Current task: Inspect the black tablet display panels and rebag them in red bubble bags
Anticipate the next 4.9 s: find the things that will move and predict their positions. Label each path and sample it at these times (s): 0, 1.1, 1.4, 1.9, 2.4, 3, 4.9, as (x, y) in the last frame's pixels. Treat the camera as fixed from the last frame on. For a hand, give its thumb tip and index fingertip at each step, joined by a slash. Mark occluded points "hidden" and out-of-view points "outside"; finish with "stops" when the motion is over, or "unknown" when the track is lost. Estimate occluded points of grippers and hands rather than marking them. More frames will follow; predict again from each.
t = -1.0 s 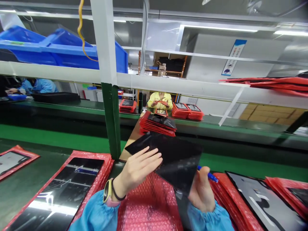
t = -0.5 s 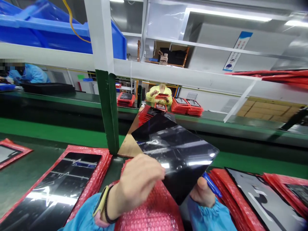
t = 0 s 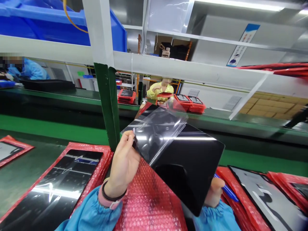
black tablet display panel: (176, 154) (152, 141) (154, 151) (148, 154) (146, 156) (157, 178) (182, 181)
blue pen: hidden (204, 198) (224, 199) (242, 212) (240, 208) (222, 211) (240, 177)
left hand: (132, 134)/(133, 133) (109, 131)/(111, 131) (111, 130)/(112, 129) (108, 130)/(108, 131) (111, 129)/(111, 134) (124, 144)/(133, 147) (152, 185)/(127, 149)

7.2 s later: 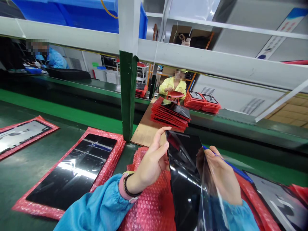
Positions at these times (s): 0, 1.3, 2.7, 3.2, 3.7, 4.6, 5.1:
black tablet display panel: (190, 186) (189, 207) (215, 220) (216, 222) (191, 208) (160, 229) (76, 174)
blue pen: (236, 170) (228, 191) (238, 199) (236, 196) (229, 186) (183, 174) (193, 185)
red bubble bag: (149, 199) (143, 195) (152, 190) (152, 190) (152, 190) (136, 205) (81, 180)
left hand: (170, 141)/(170, 128) (138, 171)/(142, 167) unknown
right hand: (209, 154)/(213, 148) (204, 167)/(206, 155) (217, 181)/(218, 165) (218, 183)/(222, 168) (204, 168)/(202, 155) (176, 165)/(178, 155) (189, 180)/(190, 166)

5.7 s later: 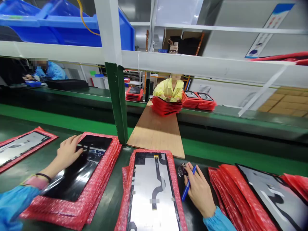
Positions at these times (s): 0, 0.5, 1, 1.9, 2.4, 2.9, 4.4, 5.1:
black tablet display panel: (153, 192) (153, 192) (153, 196) (157, 168) (183, 125) (192, 162) (180, 155) (151, 131)
blue pen: (189, 183) (209, 206) (184, 216) (196, 210) (240, 209) hidden (234, 190) (203, 181)
red bubble bag: (79, 176) (74, 166) stops
left hand: (85, 145)/(87, 137) (135, 169)/(138, 162) (153, 155)/(153, 151) (148, 138)/(153, 134) (147, 135)/(144, 123) (154, 169)/(166, 170) (142, 129)/(143, 129) (115, 133)/(117, 131)
right hand: (183, 177)/(182, 166) (192, 181)/(183, 186) (173, 196)/(172, 185) (187, 196)/(184, 186) (217, 172)/(209, 159) (259, 151)/(221, 141) (222, 168)/(199, 157) (180, 168)/(196, 143)

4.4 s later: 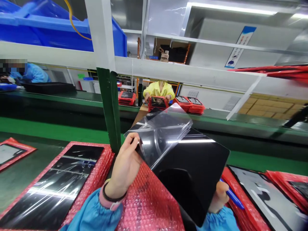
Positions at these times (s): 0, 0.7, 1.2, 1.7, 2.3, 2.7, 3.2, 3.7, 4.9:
black tablet display panel: (178, 164) (148, 140) (150, 143) (149, 160) (155, 177) (157, 178) (157, 176) (179, 181) (187, 178)
blue pen: (232, 195) (203, 190) (207, 201) (229, 212) (223, 207) (205, 207) (200, 193) (241, 184) (219, 167)
left hand: (138, 137)/(138, 137) (109, 144)/(111, 141) (104, 136)/(107, 136) unknown
right hand: (219, 173)/(195, 163) (179, 177)/(192, 148) (183, 192)/(184, 163) (194, 187)/(192, 186) (187, 178)/(181, 168) (170, 192)/(173, 160) (176, 190)/(177, 176) (203, 180)/(216, 184) (203, 161)/(210, 157)

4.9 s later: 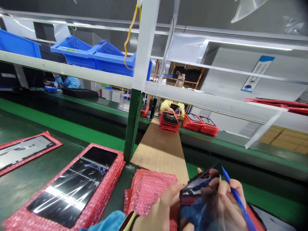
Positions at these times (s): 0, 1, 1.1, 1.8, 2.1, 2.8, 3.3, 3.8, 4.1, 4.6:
black tablet display panel: (205, 202) (176, 196) (176, 196) (168, 180) (179, 194) (182, 195) (181, 195) (166, 222) (155, 230) outside
blue pen: (238, 199) (235, 201) (234, 201) (233, 200) (232, 200) (235, 201) (238, 207) (202, 207) (187, 210) (183, 216)
red bubble bag: (153, 192) (153, 192) (153, 192) (153, 192) (153, 192) (153, 192) (153, 192) (132, 224) (154, 222) (156, 227)
left hand: outside/(178, 182) (161, 156)/(166, 152) (162, 157)/(166, 152) outside/(174, 150) (179, 204)/(173, 148) (172, 175)/(172, 150) (171, 173)/(171, 149) (142, 188)/(142, 175) (131, 215)/(132, 206) (154, 203)/(153, 194)
right hand: (221, 188)/(228, 186) (209, 181)/(210, 175) (207, 181)/(210, 175) unknown

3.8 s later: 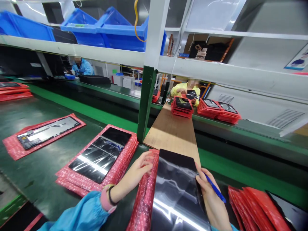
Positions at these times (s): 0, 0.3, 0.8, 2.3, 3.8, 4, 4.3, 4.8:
black tablet display panel: (178, 192) (167, 195) (169, 196) (106, 157) stops
black tablet display panel: hidden hidden hidden (165, 200) (213, 178) (211, 171) (217, 172) (187, 140)
blue pen: (214, 187) (197, 187) (193, 191) outside hidden (287, 226) outside (256, 205)
red bubble bag: (147, 189) (165, 191) (167, 193) (103, 160) stops
left hand: (155, 164)/(154, 154) (145, 183)/(146, 177) (166, 177)/(165, 170) (149, 190)/(152, 178) (193, 197)/(213, 204) (202, 201)/(216, 215) (175, 140)/(173, 144) (154, 129)/(157, 129)
right hand: (198, 174)/(201, 169) (186, 177)/(189, 171) (185, 180)/(189, 170) (179, 208)/(188, 226) unknown

